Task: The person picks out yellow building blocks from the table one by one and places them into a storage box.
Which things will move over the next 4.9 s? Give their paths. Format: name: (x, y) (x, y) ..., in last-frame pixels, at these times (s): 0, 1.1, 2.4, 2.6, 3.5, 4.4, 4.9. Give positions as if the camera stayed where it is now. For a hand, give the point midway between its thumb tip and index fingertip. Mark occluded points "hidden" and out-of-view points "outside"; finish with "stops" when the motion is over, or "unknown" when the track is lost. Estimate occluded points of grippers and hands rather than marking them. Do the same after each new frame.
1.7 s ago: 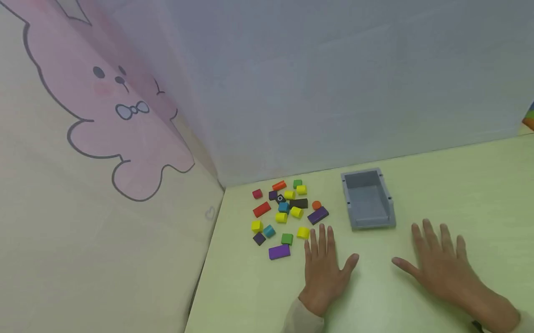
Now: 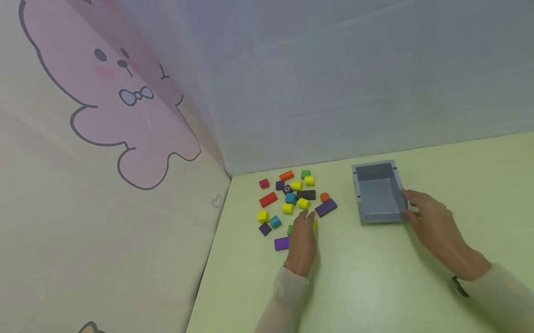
yellow cylinder block: (315, 226) (316, 225) (341, 208) (348, 206) (372, 199) (382, 199) hidden
left hand: (313, 221) (314, 225) (340, 209) (346, 207) (366, 202) (373, 202) (373, 204)

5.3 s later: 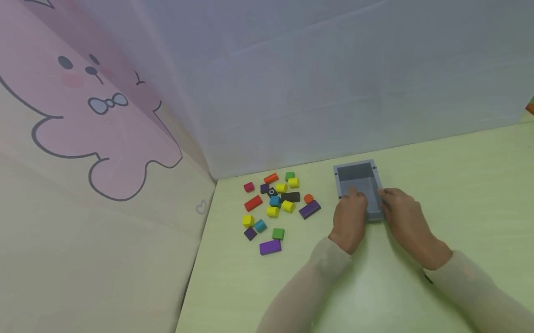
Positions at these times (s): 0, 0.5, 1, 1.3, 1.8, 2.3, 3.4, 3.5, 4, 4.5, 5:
left hand: (356, 204) (360, 205) (362, 201) (363, 201) (364, 201) (364, 200) (301, 194) (292, 197) (269, 207) (257, 213) (253, 215)

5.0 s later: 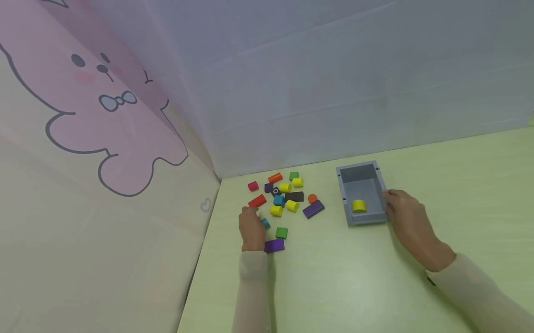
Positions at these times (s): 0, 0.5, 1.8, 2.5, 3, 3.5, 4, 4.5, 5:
yellow cube block: (255, 218) (257, 217) (261, 211) (282, 207) (298, 203) (306, 200) hidden hidden hidden
left hand: (257, 214) (254, 215) (258, 209) (281, 205) (294, 201) (305, 201) (314, 200) (324, 194) (333, 192)

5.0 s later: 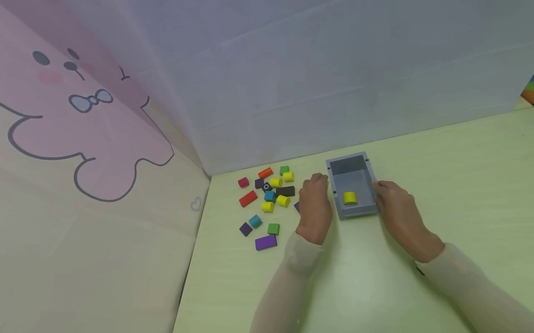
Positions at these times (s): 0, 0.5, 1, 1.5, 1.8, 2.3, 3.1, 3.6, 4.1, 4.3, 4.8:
left hand: (324, 186) (335, 187) (344, 188) (353, 189) (357, 190) (363, 192) (366, 194) stops

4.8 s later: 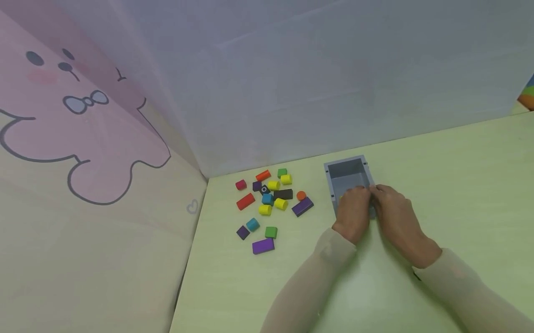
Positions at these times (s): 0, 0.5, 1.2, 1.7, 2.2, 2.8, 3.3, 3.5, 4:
left hand: (366, 199) (364, 197) (348, 186) (326, 182) (310, 184) (292, 193) (286, 197) stops

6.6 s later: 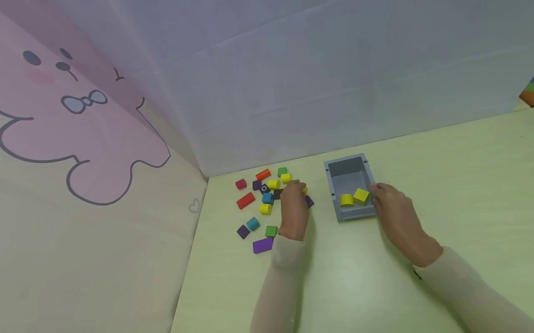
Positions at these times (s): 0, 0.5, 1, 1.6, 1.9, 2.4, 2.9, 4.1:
yellow cylinder block: (305, 191) (310, 188) (315, 186) (322, 182) (328, 181) (338, 180) hidden hidden
left hand: (303, 189) (308, 187) (314, 185) (322, 181) (326, 182) (334, 181) (343, 182) (351, 189)

